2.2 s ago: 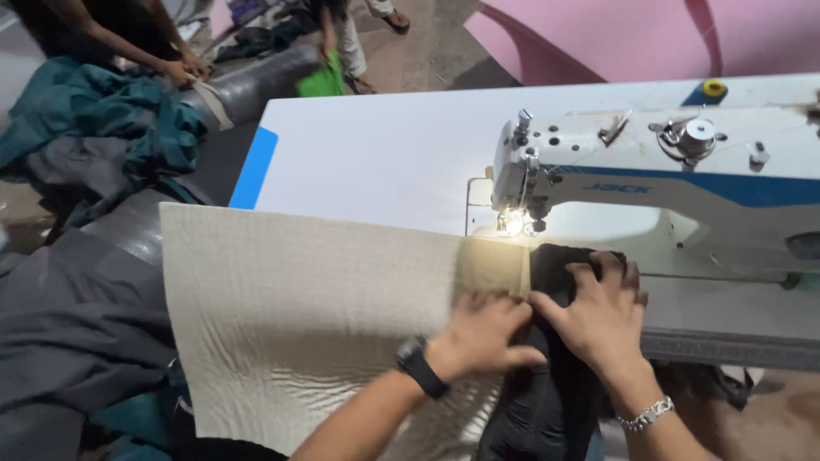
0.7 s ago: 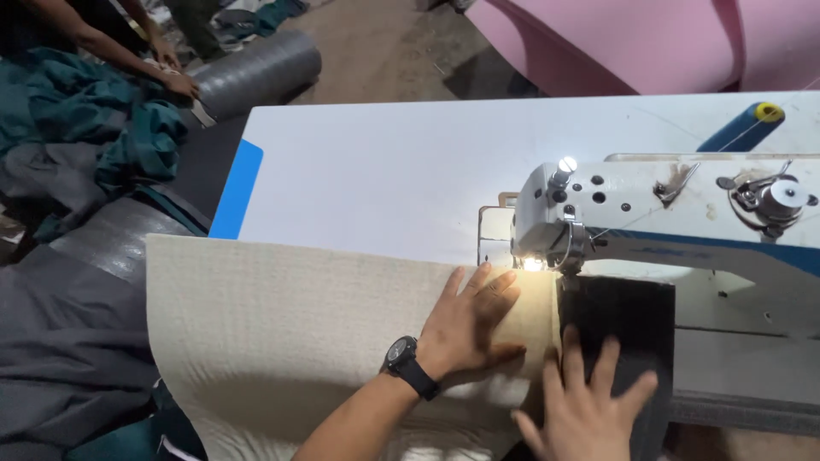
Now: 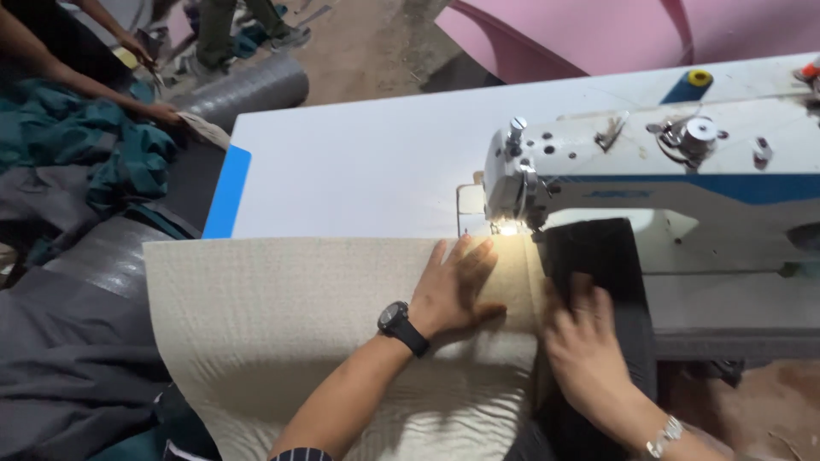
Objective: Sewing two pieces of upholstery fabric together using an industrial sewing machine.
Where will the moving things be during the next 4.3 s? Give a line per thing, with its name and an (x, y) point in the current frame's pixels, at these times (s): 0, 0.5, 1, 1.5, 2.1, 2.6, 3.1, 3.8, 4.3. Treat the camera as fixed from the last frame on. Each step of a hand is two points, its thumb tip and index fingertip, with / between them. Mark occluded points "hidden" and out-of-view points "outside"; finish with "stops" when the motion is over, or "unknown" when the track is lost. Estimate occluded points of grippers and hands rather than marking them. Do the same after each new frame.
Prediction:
beige upholstery panel with black quilted section: (384, 346) (387, 335) (399, 327) (396, 329) (398, 328) (407, 322) (377, 329) (388, 334) (392, 337)
left hand: (503, 309)/(491, 254) (504, 305)/(498, 243) (505, 299)/(495, 239) (507, 295)/(492, 235) (507, 292)/(494, 235) (510, 270)/(494, 222) (503, 275)/(491, 224) unknown
right hand: (568, 356)/(554, 313) (530, 284)/(515, 245) (537, 286)/(517, 239) (535, 290)/(518, 236) (539, 285)/(514, 232) (540, 264)/(541, 256) (517, 271)/(518, 242) (570, 345)/(604, 267) (560, 336)/(589, 276)

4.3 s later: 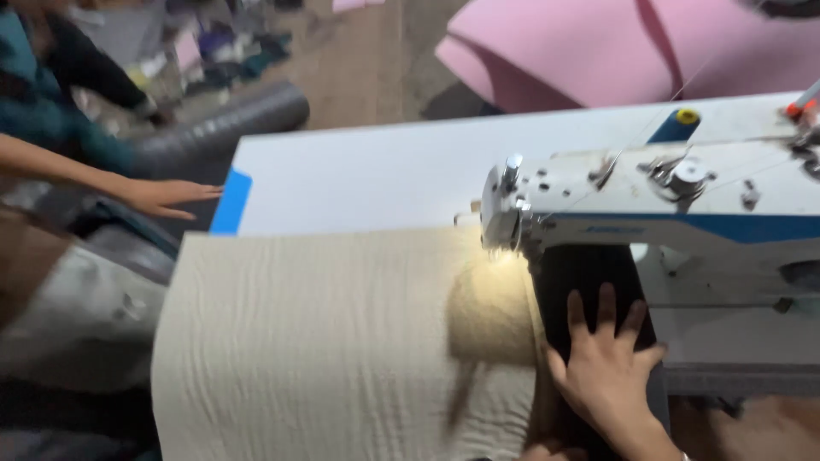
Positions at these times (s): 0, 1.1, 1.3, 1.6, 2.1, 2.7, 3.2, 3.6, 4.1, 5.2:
beige upholstery panel with black quilted section: (384, 352) (396, 335) (400, 320) (398, 302) (400, 292) (395, 307) (400, 265) (408, 256) (406, 272) (420, 245)
left hand: outside (481, 222)/(481, 223) (487, 209)/(484, 210) (492, 194)/(480, 196) (492, 187)/(483, 189) (468, 181)/(469, 192) (477, 141)/(473, 137) (481, 254)/(478, 231) (470, 307)/(462, 275) (483, 328)/(479, 276)
right hand: (546, 356)/(575, 299) (540, 339)/(569, 288) (539, 320)/(566, 270) (542, 305)/(568, 270) (580, 260)/(593, 234) (527, 244)/(539, 197) (524, 226)/(548, 176) (473, 452)/(478, 402) (537, 394)/(564, 405) (512, 315)/(503, 301)

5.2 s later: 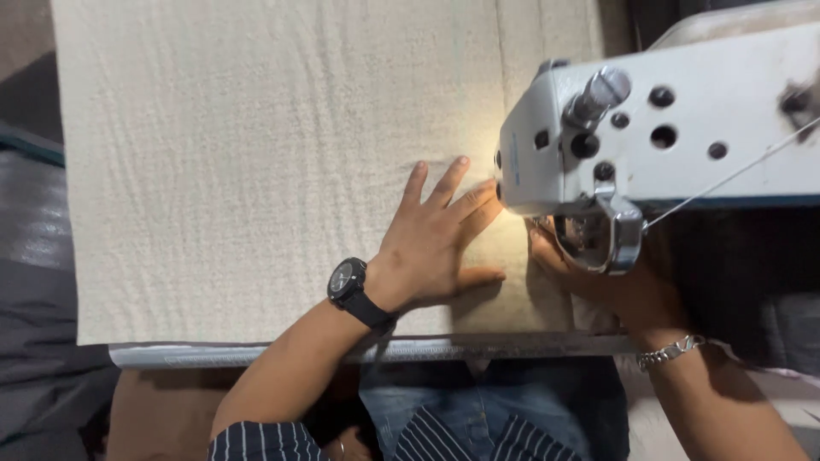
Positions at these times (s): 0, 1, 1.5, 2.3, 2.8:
beige upholstery panel with black quilted section: (397, 147) (398, 120) (399, 86) (385, 75) (361, 21)
left hand: (505, 279)/(497, 196) (496, 309)/(492, 222) (491, 285)/(489, 194) (477, 303)/(490, 212) (475, 261)/(479, 178)
right hand: (545, 243)/(532, 222) (525, 260)/(514, 228) (534, 231)/(542, 208) (536, 230)/(525, 199) unknown

